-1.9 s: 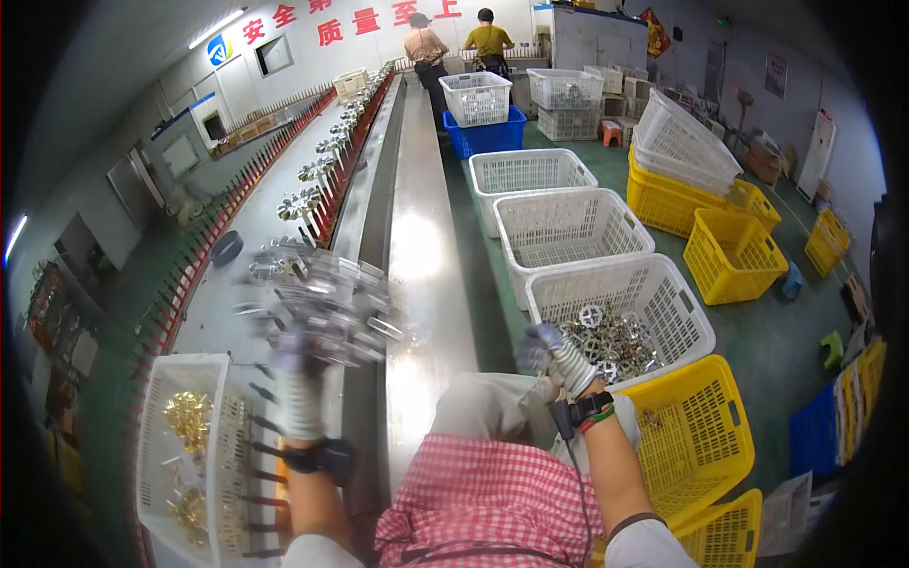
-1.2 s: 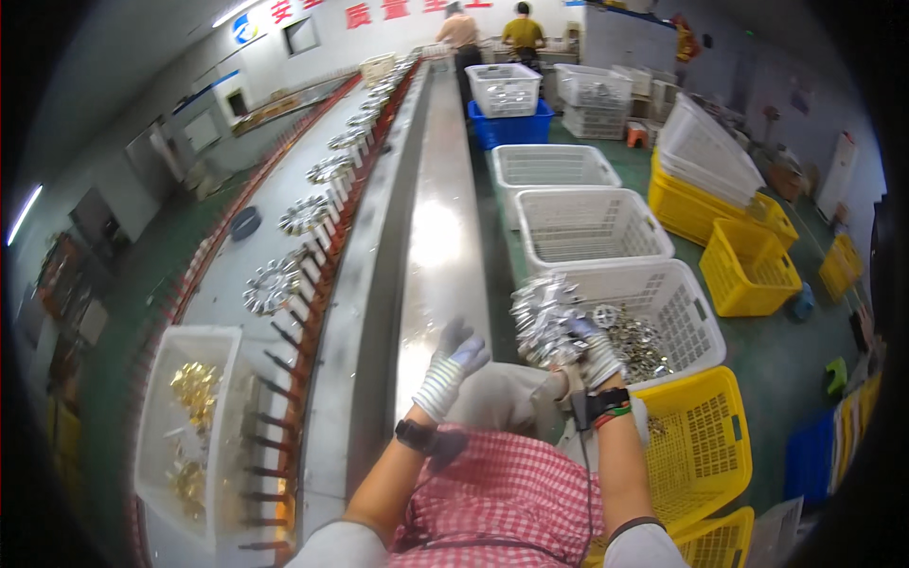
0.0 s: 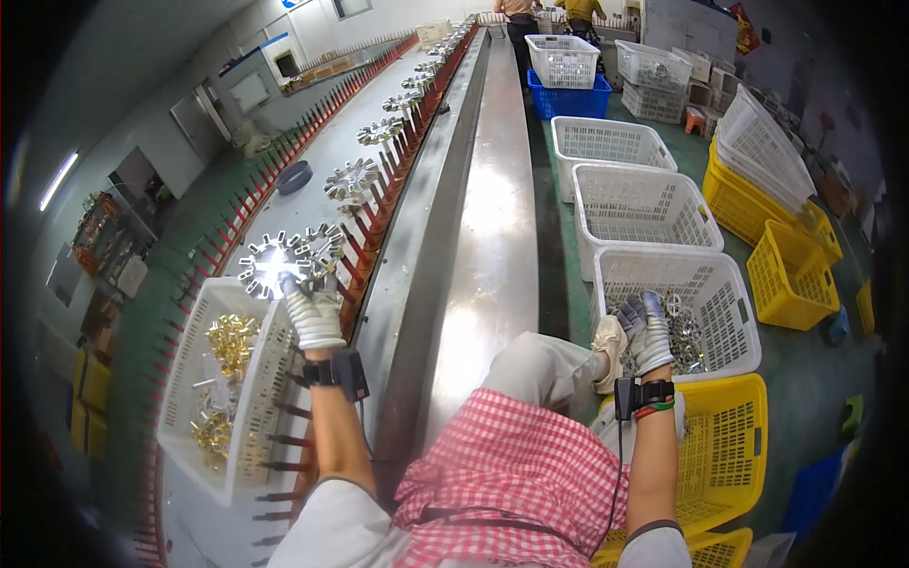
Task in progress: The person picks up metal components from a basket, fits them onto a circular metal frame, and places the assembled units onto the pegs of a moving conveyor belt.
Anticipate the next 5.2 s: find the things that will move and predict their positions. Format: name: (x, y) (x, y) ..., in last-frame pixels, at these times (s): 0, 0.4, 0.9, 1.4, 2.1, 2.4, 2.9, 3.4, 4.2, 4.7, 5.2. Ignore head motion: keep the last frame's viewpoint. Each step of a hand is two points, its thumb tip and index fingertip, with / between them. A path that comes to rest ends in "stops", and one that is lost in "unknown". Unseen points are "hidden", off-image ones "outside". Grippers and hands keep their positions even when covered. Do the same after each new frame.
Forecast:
bunch of silver spoked wheel frames: (281, 264) (422, 262) (589, 319) hidden hidden hidden hidden hidden hidden hidden hidden
bunch of silver spoked wheel frames: (351, 179) (351, 179) (351, 179) (284, 271) (250, 212) (460, 231) (627, 271) hidden hidden hidden hidden
bunch of silver spoked wheel frames: hidden hidden hidden (356, 138) (356, 138) (356, 138) (356, 138) (278, 255) (261, 205) (593, 320) (658, 271)
left hand: (282, 270)/(294, 259) (393, 273)/(410, 269) (507, 299)/(504, 276) (282, 282)/(300, 273) (244, 236)/(255, 219) (434, 246)/(453, 236) (467, 256)/(464, 241) (269, 265)/(286, 253) (249, 231)/(260, 215) (546, 311)/(553, 310) (343, 262)/(354, 253)
right hand: (649, 296)/(639, 295) (610, 298)/(595, 298) (614, 294)/(600, 293) (656, 311)/(654, 293) (651, 281)/(637, 285) (617, 288)/(593, 287) (652, 280)/(634, 277) (667, 283)/(645, 281) (652, 283)/(640, 288) (598, 305)/(576, 297) (683, 283)/(661, 282)

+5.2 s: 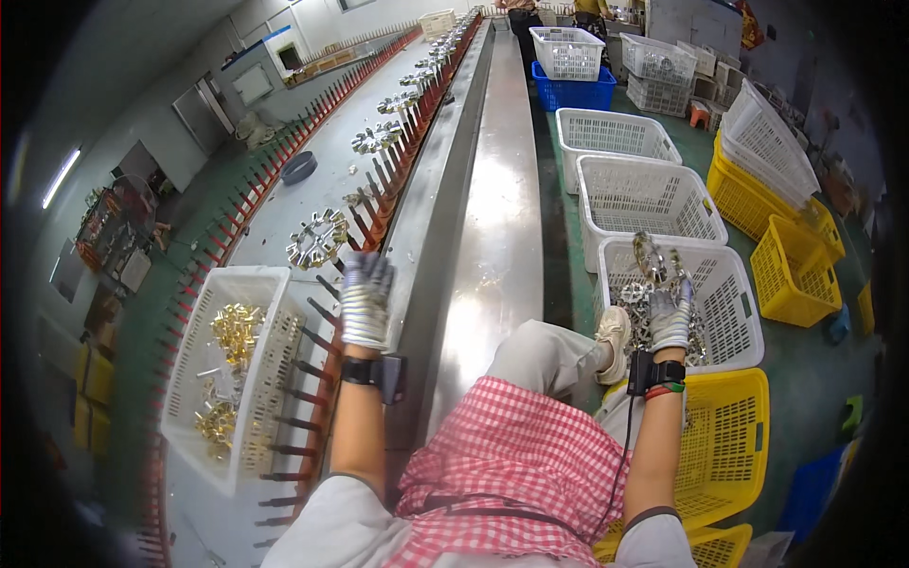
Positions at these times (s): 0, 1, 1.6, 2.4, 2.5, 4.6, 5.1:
bunch of silver spoked wheel frames: (317, 239) (318, 193) (524, 275) (654, 279) (656, 287) hidden hidden
bunch of silver spoked wheel frames: hidden (321, 236) (321, 236) (321, 236) (321, 236) (279, 339) (328, 338)
left hand: (352, 260)/(363, 251) (315, 195)/(332, 188) (503, 278)/(516, 281) (374, 261)/(387, 251) (349, 259)/(365, 251) (307, 356)/(269, 349) (295, 353)/(318, 339)
right hand: (688, 282)/(667, 282) (658, 283)/(643, 290) (611, 299)/(584, 301) (669, 281)/(657, 279) (675, 283)/(663, 283) (444, 345)/(427, 333) (382, 331)/(377, 276)

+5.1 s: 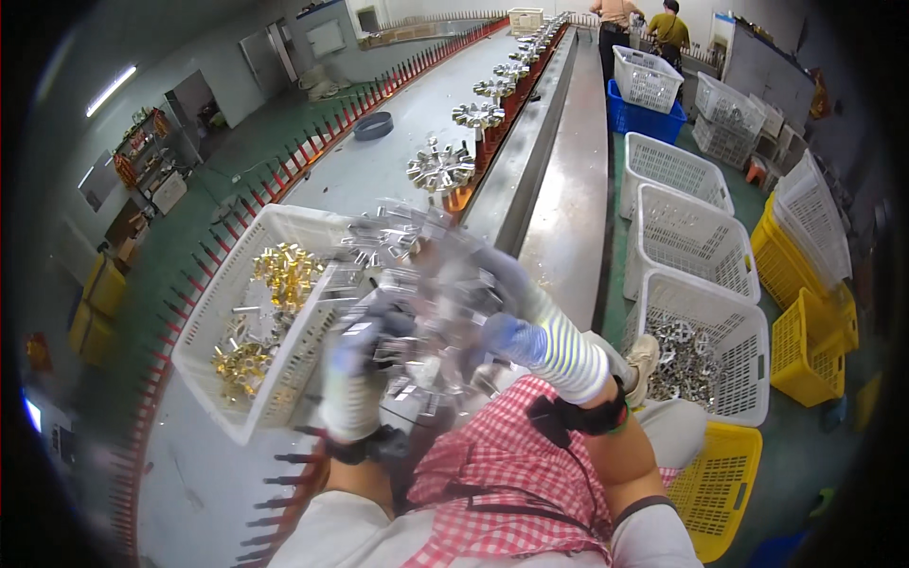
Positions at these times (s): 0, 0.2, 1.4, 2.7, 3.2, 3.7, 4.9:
bunch of silver spoked wheel frames: (433, 319) (547, 328) hidden hidden hidden hidden hidden
bunch of silver spoked wheel frames: (384, 237) (384, 237) (309, 281) hidden hidden hidden hidden
bunch of silver spoked wheel frames: hidden (467, 121) (467, 121) (292, 243) (320, 230) (268, 266) hidden
bunch of silver spoked wheel frames: hidden hidden hidden (471, 124) (471, 124) (471, 124) (342, 212)
left hand: (368, 322)/(392, 309) (502, 336)/(502, 307) (311, 298)/(316, 281) (305, 266)/(321, 233) (323, 240)/(333, 225) (249, 290)/(257, 251) (338, 214)/(349, 206)
right hand: (489, 320)/(475, 255) (582, 310)/(573, 296) (544, 301)/(528, 293) (727, 316)/(715, 312) (710, 302)/(697, 302) (530, 304)/(495, 280) (724, 308)/(704, 305)

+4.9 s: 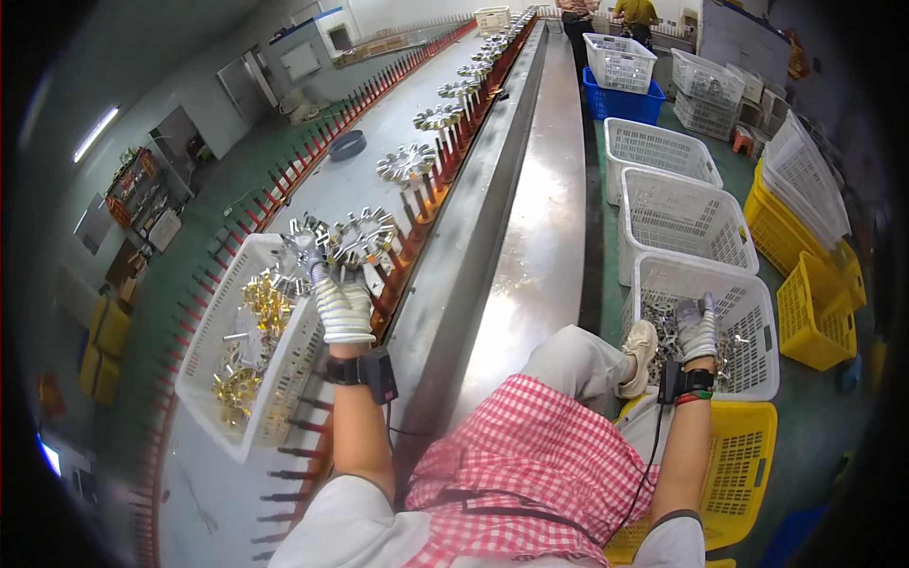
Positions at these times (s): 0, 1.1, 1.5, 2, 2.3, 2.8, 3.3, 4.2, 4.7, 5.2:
bunch of silver spoked wheel frames: (320, 248) (590, 308) (623, 319) hidden hidden hidden hidden hidden hidden hidden
bunch of silver spoked wheel frames: (406, 162) (406, 162) (406, 162) (259, 295) (306, 267) (501, 282) (664, 301) hidden hidden hidden
bunch of silver spoked wheel frames: hidden hidden hidden (424, 156) (424, 156) (424, 156) (424, 156) (327, 216) (641, 290) (726, 274)
left hand: (312, 253)/(323, 244) (569, 316)/(571, 313) (519, 315)/(511, 291) (279, 325)/(280, 301) (301, 280)/(312, 269) (485, 285)/(495, 278) (436, 276)/(437, 261) (313, 237)/(315, 223) (607, 287)/(607, 293) (485, 251)/(494, 239)
right hand: (714, 296)/(694, 295) (632, 304)/(621, 302) (649, 305)/(634, 304) (728, 299)/(712, 299) (710, 293)/(694, 291) (638, 314)/(607, 307) (684, 300)/(670, 295) (694, 280)/(679, 280) (663, 299)/(635, 292) (726, 286)/(722, 276)

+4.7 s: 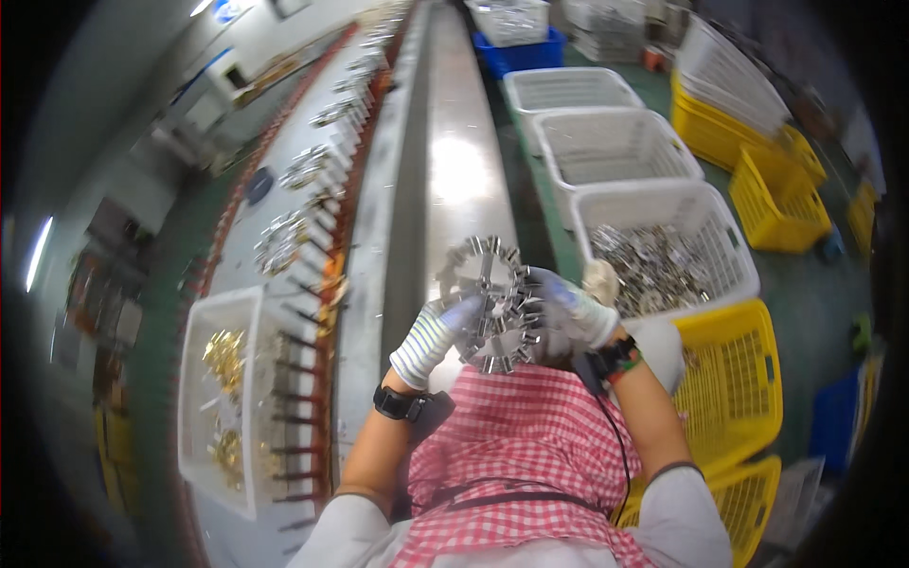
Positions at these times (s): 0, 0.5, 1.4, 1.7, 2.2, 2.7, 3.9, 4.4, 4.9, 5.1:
bunch of silver spoked wheel frames: (491, 304) (629, 226) hidden hidden hidden hidden hidden hidden hidden hidden
bunch of silver spoked wheel frames: (281, 241) (281, 241) (249, 299) (230, 324) (221, 374) (210, 454) (293, 272) (649, 196) hidden hidden
bunch of silver spoked wheel frames: hidden hidden (280, 192) (280, 192) (280, 192) (254, 320) (421, 67) (662, 209) hidden hidden
bunch of silver spoked wheel frames: hidden hidden hidden hidden hidden hidden (300, 162) (300, 162) (242, 276) (232, 288)
left hand: (469, 299)/(478, 299) (348, 299)/(363, 276) (243, 309)/(256, 292) (249, 343)/(242, 329) (223, 413)/(241, 423) (247, 472)/(253, 445) (302, 318)/(300, 288) (608, 160)/(609, 151) (256, 301)/(273, 284) (243, 312)/(252, 298)
right hand: (546, 284)/(521, 279) (637, 233)/(631, 223) (632, 234)/(612, 235) (608, 235)/(589, 240) (380, 315)/(375, 307) (289, 323)/(291, 309) (426, 136)/(445, 98) (691, 193)/(673, 194) (678, 192)/(665, 191) (670, 192)/(658, 193)

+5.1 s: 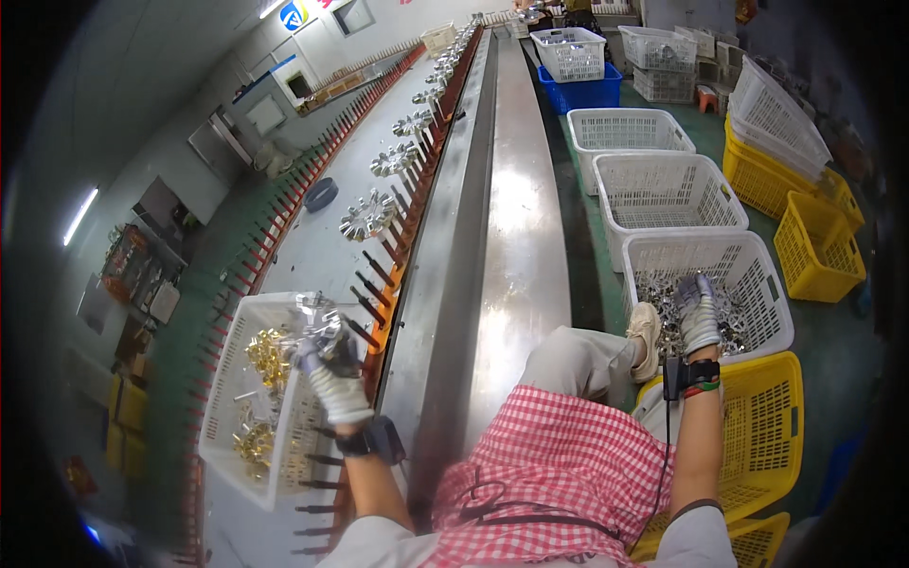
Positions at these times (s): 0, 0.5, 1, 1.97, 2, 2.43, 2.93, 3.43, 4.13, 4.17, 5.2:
bunch of silver spoked wheel frames: (313, 329) (326, 262) (300, 305) (409, 362) (457, 360) (695, 272) hidden hidden hidden hidden hidden
bunch of silver spoked wheel frames: hidden hidden (326, 312) (326, 312) (326, 312) (324, 340) (287, 329) (238, 344) (662, 269) (683, 262) hidden
bunch of silver spoked wheel frames: hidden hidden hidden hidden hidden hidden (361, 205) (361, 205) (361, 205) (339, 299) (301, 267)
left hand: (307, 342)/(316, 329) (335, 267)/(340, 262) (339, 318)/(330, 307) (463, 361)/(461, 334) (498, 358)/(493, 331) (334, 349)/(356, 333) (298, 337)/(300, 322) (252, 374)/(256, 328) (355, 314)/(374, 305) (346, 317)/(364, 308) (293, 279)/(298, 265)
right hand: (703, 277)/(692, 276) (669, 284)/(665, 284) (536, 293)/(527, 287) (493, 321)/(492, 300) (525, 319)/(521, 307) (720, 272)/(706, 275) (685, 272)/(674, 274) (626, 296)/(612, 294) (680, 271)/(666, 270) (701, 266)/(686, 266) (666, 274)/(657, 275)

